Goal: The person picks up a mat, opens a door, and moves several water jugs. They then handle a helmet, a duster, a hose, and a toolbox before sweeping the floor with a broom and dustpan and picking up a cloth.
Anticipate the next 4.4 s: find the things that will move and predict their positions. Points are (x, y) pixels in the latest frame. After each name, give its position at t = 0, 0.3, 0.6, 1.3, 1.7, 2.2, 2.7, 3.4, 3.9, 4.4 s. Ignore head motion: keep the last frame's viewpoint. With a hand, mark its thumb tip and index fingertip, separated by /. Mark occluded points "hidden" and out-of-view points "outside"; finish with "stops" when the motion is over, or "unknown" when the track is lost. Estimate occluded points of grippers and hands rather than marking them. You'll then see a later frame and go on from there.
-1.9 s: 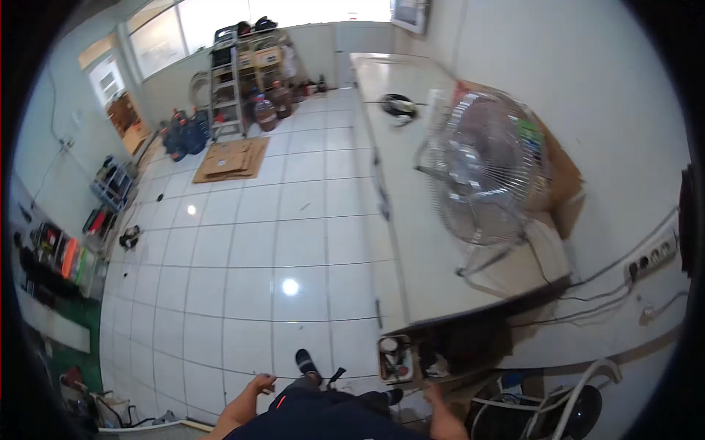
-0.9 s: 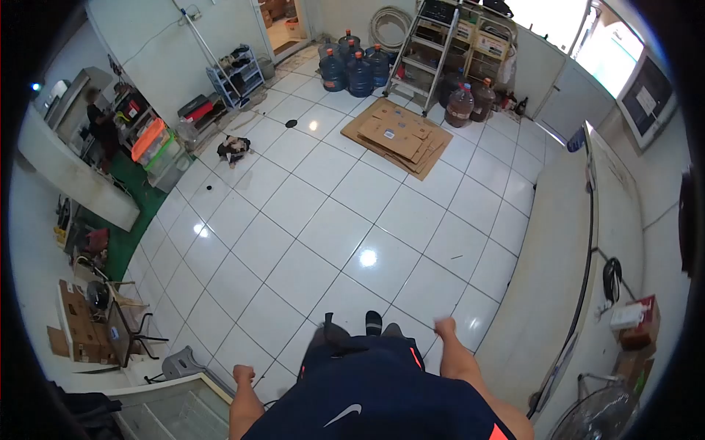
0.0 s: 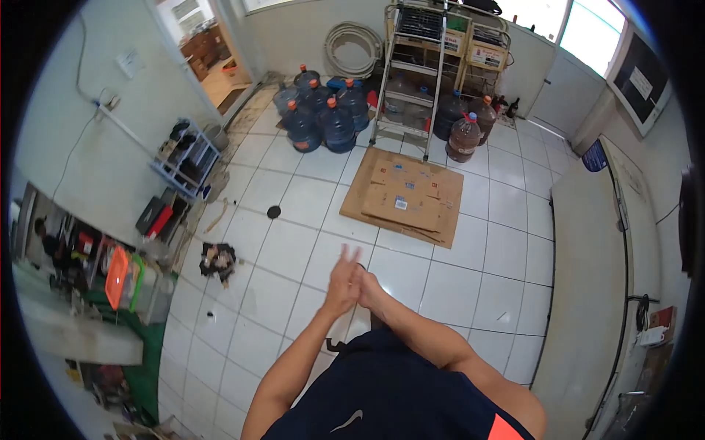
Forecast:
left hand: (354, 273)/(347, 250) (258, 200)/(263, 201) (208, 144)/(222, 145) (207, 117)/(207, 121) (200, 130)/(201, 133) (217, 79)/(217, 81) (262, 37)/(263, 39) (320, 15)/(324, 14) (351, 24)/(357, 22) (341, 25)/(349, 29)
right hand: (350, 266)/(343, 269) (252, 153)/(248, 157) (221, 156)/(227, 156) (226, 72)/(223, 78) (241, 47)/(239, 50) (277, 68)/(276, 73) (286, 55)/(287, 57) (290, 46)/(290, 49) (322, 49)/(321, 52) (331, 47)/(331, 48)

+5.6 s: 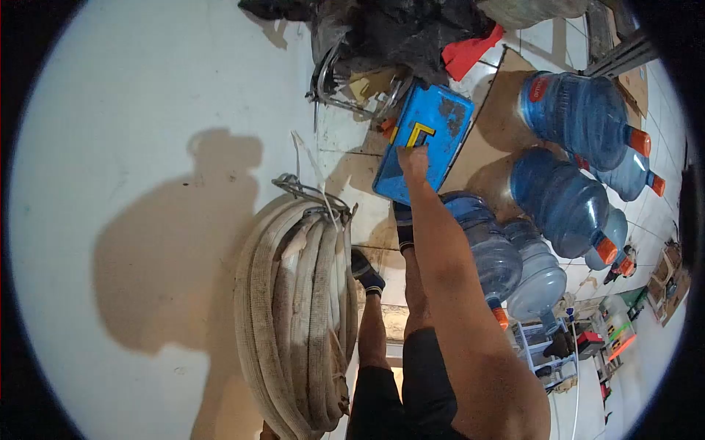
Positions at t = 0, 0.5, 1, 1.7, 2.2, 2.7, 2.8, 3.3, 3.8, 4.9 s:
coiled white hose: (297, 308) (302, 307) (316, 326) (309, 354) (326, 414) outside outside hidden hidden hidden
blue toolbox with yellow handle: (424, 143) (424, 145) (460, 163) (586, 428) (506, 431) (502, 422) (506, 420) (527, 402) (573, 378) (676, 278)
left hand: outside/(280, 408) outside/(285, 407) outside/(291, 439) outside outside unknown
right hand: (399, 146)/(420, 147) (418, 150)/(423, 152) (465, 170)/(465, 180) outside outside (504, 429)/(498, 429) (508, 427)/(502, 427) (529, 410)/(521, 409) (566, 388)/(563, 391) unknown

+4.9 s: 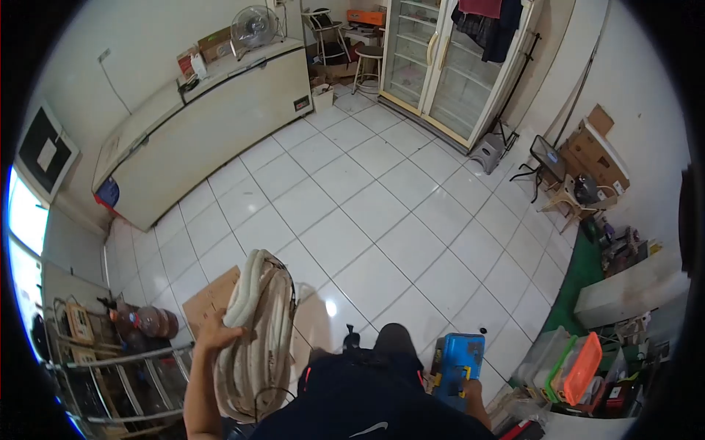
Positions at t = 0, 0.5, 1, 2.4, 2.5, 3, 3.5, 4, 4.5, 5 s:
coiled white hose: (258, 333) (308, 181) (329, 111) (319, 70) (319, 62) (325, 57) (332, 63) (328, 64) (322, 39) (329, 20)
blue toolbox with yellow handle: (457, 368) (459, 248) (436, 119) (336, 35) (330, 36) (308, 52) (304, 62) (303, 66) (306, 61) (306, 61)
left hand: (241, 332)/(230, 311) (295, 184)/(280, 178) (323, 109)/(310, 111) (325, 68)/(315, 71) (325, 59)/(317, 61) (340, 42)/(331, 47) (347, 40)/(341, 46) (343, 41)/(336, 47) (330, 31)/(323, 35) (330, 18)/(324, 21)
right hand: (462, 377)/(465, 384) (462, 263)/(466, 268) (444, 125)/(449, 131) (338, 36)/(341, 38) (331, 38)/(334, 39) (308, 55)/(310, 56) (305, 65)/(307, 66) (306, 69)/(307, 69) (348, 61)/(349, 62) (362, 53)/(362, 54)

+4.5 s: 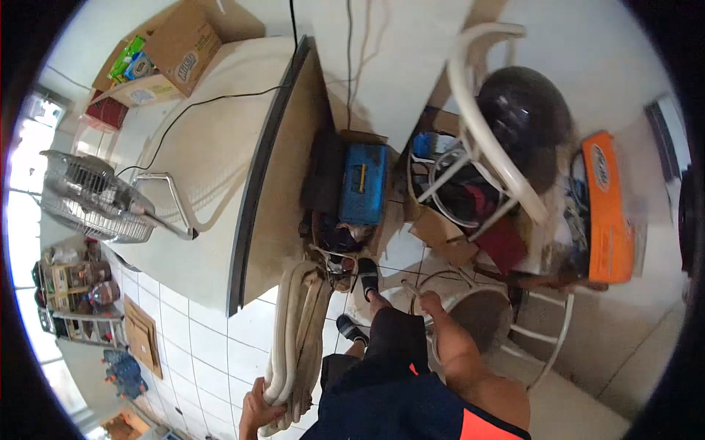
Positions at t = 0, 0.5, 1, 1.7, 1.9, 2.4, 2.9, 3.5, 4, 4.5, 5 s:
coiled white hose: (297, 343) (320, 349) (376, 296) (437, 330) (499, 329) (644, 300) (672, 248) (631, 169) (617, 186) (620, 191) (617, 192)
left hand: (287, 407)/(266, 383) (303, 431)/(289, 399) (369, 411)/(378, 363) outside unknown
right hand: (418, 296)/(420, 296) (427, 350)/(425, 350) (464, 331)/(474, 322) outside unknown

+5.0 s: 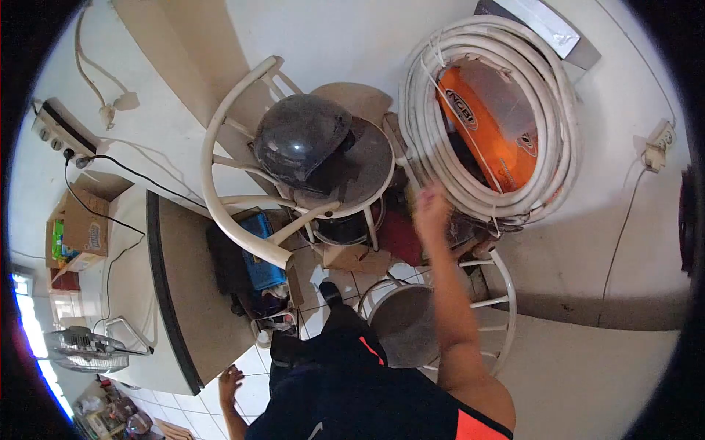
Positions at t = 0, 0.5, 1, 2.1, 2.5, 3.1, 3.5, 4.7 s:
left hand: (234, 368)/(234, 366) (271, 435)/(271, 433) outside outside unknown
right hand: (428, 192)/(427, 187) (366, 307)/(368, 301) (260, 385)/(259, 379) outside outside unknown

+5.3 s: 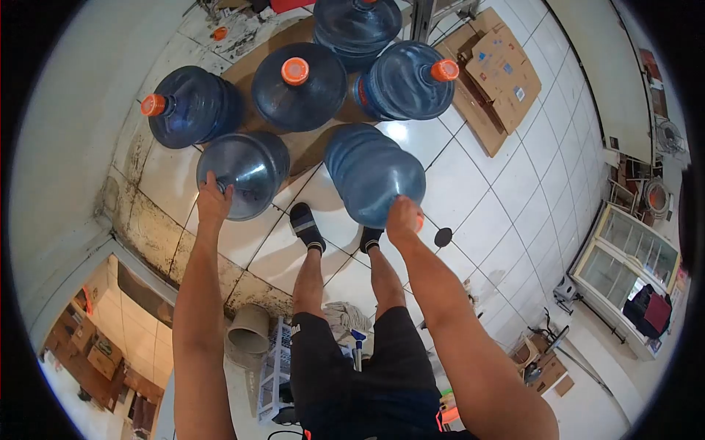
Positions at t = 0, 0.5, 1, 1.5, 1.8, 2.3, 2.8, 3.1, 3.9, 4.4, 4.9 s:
blue water jug with orange cap: (377, 176) (423, 201) (465, 218) (459, 209) stops
blue water jug with orange cap: (405, 81) (405, 81) (405, 81) (405, 81) (405, 81) (421, 106) (452, 153) (459, 148) (461, 121) (468, 121) (468, 121)
left hand: (229, 186)/(214, 175) (234, 181)/(220, 173) (231, 183)/(220, 175) (229, 183)/(217, 174) (225, 183)/(213, 175) (221, 191)/(208, 179) (228, 184)/(216, 172) (230, 183)/(218, 171) (236, 176)/(220, 173) (223, 157)/(218, 165) (220, 159)/(218, 168)
right hand: (398, 216)/(405, 207) (415, 251)/(413, 252) (478, 249)/(481, 250) (475, 154)/(478, 135) (434, 76)/(436, 68) (452, 126)/(455, 125) (448, 187)/(448, 193) (471, 174)/(473, 181) (501, 113)/(520, 110) (383, 76)/(393, 45) outside

